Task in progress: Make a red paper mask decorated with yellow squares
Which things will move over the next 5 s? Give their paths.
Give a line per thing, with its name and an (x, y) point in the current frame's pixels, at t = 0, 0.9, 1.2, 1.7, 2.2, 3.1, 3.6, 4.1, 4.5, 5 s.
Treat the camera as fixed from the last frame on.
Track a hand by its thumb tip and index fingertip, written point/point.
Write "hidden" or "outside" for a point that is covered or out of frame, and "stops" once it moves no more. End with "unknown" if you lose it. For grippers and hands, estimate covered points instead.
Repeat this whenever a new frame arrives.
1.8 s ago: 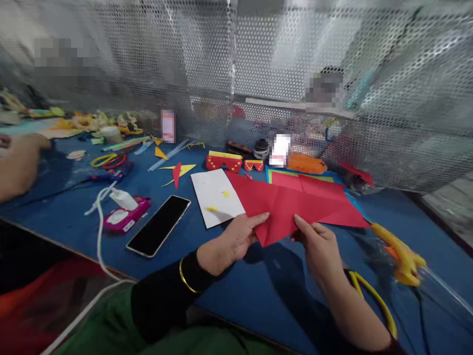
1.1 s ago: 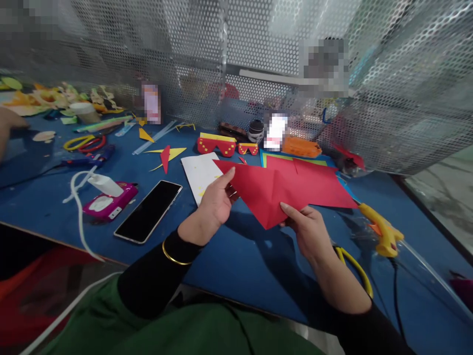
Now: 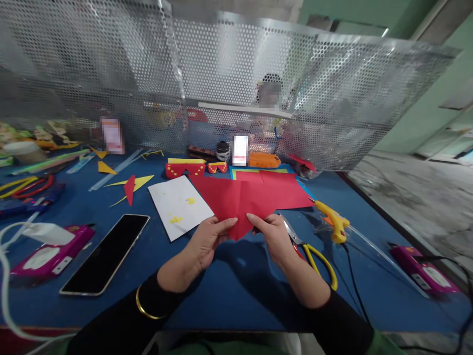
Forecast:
red triangular paper piece: (239, 202) (212, 220) (217, 220) (234, 239) (251, 234) (246, 249) stops
scissors with red and yellow handles: (303, 248) (304, 248) (302, 245) (296, 220) stops
left hand: (241, 219)/(240, 216) (211, 224)/(207, 217) (214, 228)/(211, 219) (232, 244)/(234, 242) (256, 236)/(257, 241) (236, 270)/(241, 266) (233, 263)/(232, 268) (233, 258)/(227, 264) stops
right hand: (246, 214)/(251, 227) (310, 264)/(310, 265) (312, 264)/(308, 253) (304, 234)/(306, 225) (274, 246)/(256, 233) (258, 274)/(249, 262) (257, 267)/(254, 265) (257, 260)/(260, 249) stops

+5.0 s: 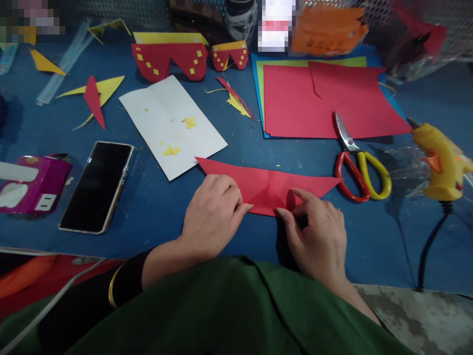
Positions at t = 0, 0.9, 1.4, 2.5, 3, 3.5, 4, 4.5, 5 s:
red triangular paper piece: (268, 190) (267, 191) (267, 188) (267, 193) (273, 192) (270, 194) (275, 203) (343, 134) (276, 100)
left hand: (248, 202)/(238, 208) (248, 201)/(237, 206) (256, 220)/(270, 209) (259, 230)/(265, 211) (263, 244)/(266, 213) (256, 242)/(255, 209) (253, 192)/(263, 203) unknown
right hand: (281, 206)/(291, 193) (283, 206)/(290, 192) (282, 205)/(291, 192) (290, 214)/(296, 208) (279, 246)/(284, 218) (262, 253)/(269, 218) (290, 222)/(276, 207) (365, 156)/(344, 157) (321, 138)/(317, 142)

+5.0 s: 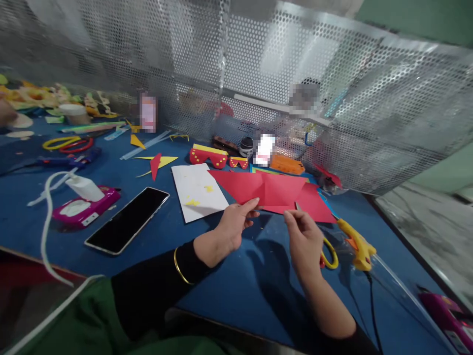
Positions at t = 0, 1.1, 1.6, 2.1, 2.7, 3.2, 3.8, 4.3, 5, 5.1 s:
red triangular paper piece: (264, 190) (264, 194) (274, 197) (272, 199) (260, 195) (260, 193) (260, 191) (266, 196) (239, 169) (236, 166)
scissors with red and yellow handles: (318, 240) (318, 240) (318, 240) (318, 240) (311, 231) (309, 229) (332, 228) (293, 220) (280, 230) (276, 234)
left hand: (261, 197)/(260, 205) (262, 203)/(255, 209) (260, 202)/(254, 210) (271, 210)/(266, 216) (260, 202)/(256, 205) (259, 200)/(255, 203) (259, 198)/(255, 207) (265, 206)/(263, 211) (242, 181)/(240, 186) (238, 179)/(237, 183)
right hand: (284, 211)/(285, 215) (282, 210)/(279, 216) (286, 210)/(284, 217) (285, 212)/(283, 220) (315, 250)/(314, 245) (318, 250)/(319, 235) (299, 226)/(308, 217) (269, 212)/(272, 218) (269, 242)/(267, 224) (264, 247)/(264, 228)

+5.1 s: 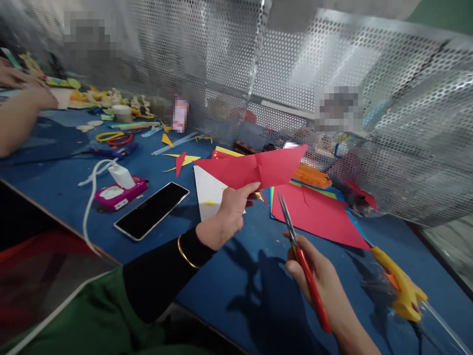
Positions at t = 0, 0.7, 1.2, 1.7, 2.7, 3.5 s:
red triangular paper piece: (259, 170) (272, 191) (274, 192) (273, 192) (275, 194) (279, 195)
scissors with red and yellow handles: (297, 248) (292, 251) (291, 250) (290, 249) (287, 250) (286, 251)
left hand: (259, 182)/(258, 187) (273, 203)/(273, 207) (273, 204)/(273, 209) (273, 205)/(274, 209) (275, 205)/(276, 208) (276, 199)/(278, 205)
right hand: (282, 259)/(281, 239) (286, 253)/(276, 240) (285, 249)/(275, 240) (284, 249)/(273, 241) (277, 250)/(271, 245) (269, 256)/(273, 243)

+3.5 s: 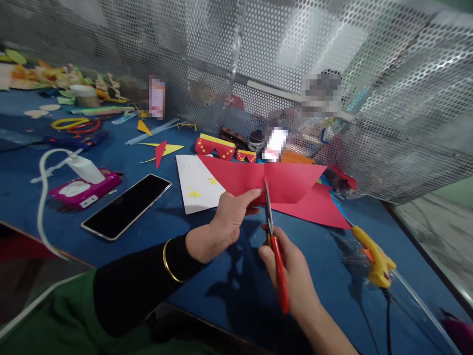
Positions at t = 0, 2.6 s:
red triangular paper piece: (265, 182) (251, 208)
left hand: (262, 188)/(264, 193) (260, 208)/(257, 204)

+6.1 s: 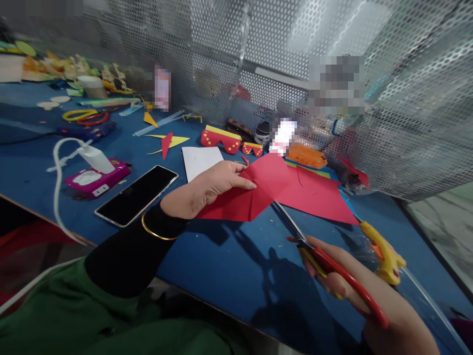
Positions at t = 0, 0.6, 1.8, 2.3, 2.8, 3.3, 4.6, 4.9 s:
red triangular paper piece: (255, 192) (264, 209) (254, 248) (255, 252) (253, 250) (258, 251) (264, 249) (264, 249)
scissors with red and yellow handles: (313, 251) (313, 224) (316, 227) stops
left hand: (260, 188)/(258, 182) (273, 207)/(271, 196) (251, 230)/(256, 211) (255, 239)/(260, 247) (251, 239)/(259, 245) (263, 246)/(258, 247) stops
right hand: (341, 283)/(299, 262) (309, 224)/(316, 227) (271, 258)/(268, 258) (272, 256)/(269, 256) (277, 252)/(276, 252) (278, 251)/(280, 252) (284, 260)/(282, 255) (282, 258)/(279, 258)

